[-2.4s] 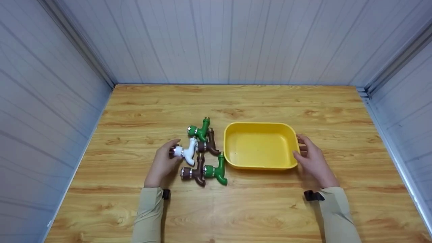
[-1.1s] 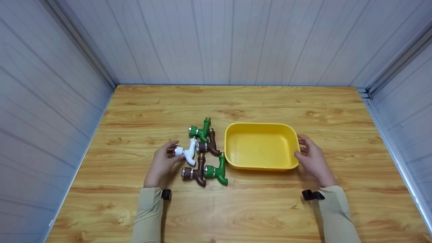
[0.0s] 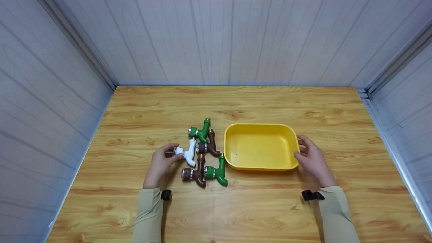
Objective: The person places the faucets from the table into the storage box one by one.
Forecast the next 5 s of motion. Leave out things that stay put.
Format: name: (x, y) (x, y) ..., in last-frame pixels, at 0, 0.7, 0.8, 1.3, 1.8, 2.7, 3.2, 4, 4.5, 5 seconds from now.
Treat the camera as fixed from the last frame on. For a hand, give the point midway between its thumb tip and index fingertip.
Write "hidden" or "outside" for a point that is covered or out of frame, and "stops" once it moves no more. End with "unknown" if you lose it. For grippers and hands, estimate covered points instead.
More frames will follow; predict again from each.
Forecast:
white plastic faucet: (188, 153) (189, 154) (189, 154) (187, 155) (186, 155) (192, 151) (199, 151) (211, 148) (220, 147) (228, 147)
left hand: (178, 149) (179, 150) (179, 151) (177, 152) (176, 152) (182, 148) (189, 147) (200, 144) (209, 143) (216, 143)

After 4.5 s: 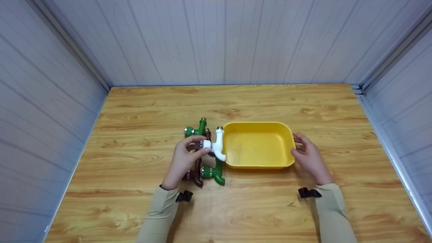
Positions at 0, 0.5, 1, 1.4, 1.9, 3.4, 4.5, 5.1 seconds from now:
white plastic faucet: (216, 146) (224, 146) (229, 146) (234, 145) (239, 146) (251, 142) (260, 143) (266, 146)
left hand: (205, 142) (212, 142) (217, 142) (222, 142) (227, 142) (241, 139) (250, 139) (257, 141)

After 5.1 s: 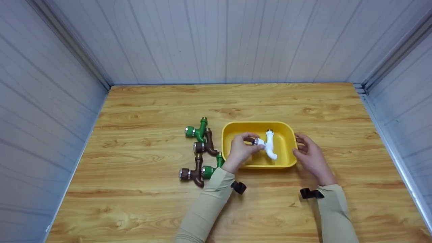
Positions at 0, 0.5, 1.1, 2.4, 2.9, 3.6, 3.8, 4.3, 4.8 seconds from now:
left hand: (259, 141) (260, 143) (259, 145) (252, 135) (254, 135) (254, 135) (254, 135) stops

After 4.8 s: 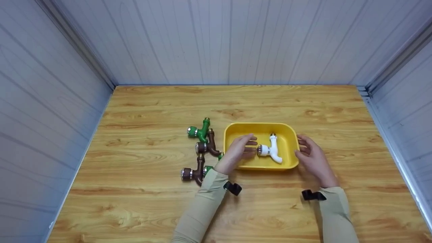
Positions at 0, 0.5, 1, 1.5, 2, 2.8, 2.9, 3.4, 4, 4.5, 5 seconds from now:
left hand: (252, 136) (251, 136) (248, 137) (244, 137) (239, 137) (233, 139) (232, 139) (225, 139) (219, 142) (210, 144) (197, 143)

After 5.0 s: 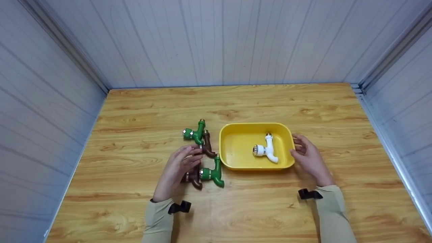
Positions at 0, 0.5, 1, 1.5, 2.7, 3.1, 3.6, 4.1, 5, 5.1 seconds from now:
left hand: (192, 145) (186, 146) (182, 148) (180, 151) (178, 162) (181, 167) stops

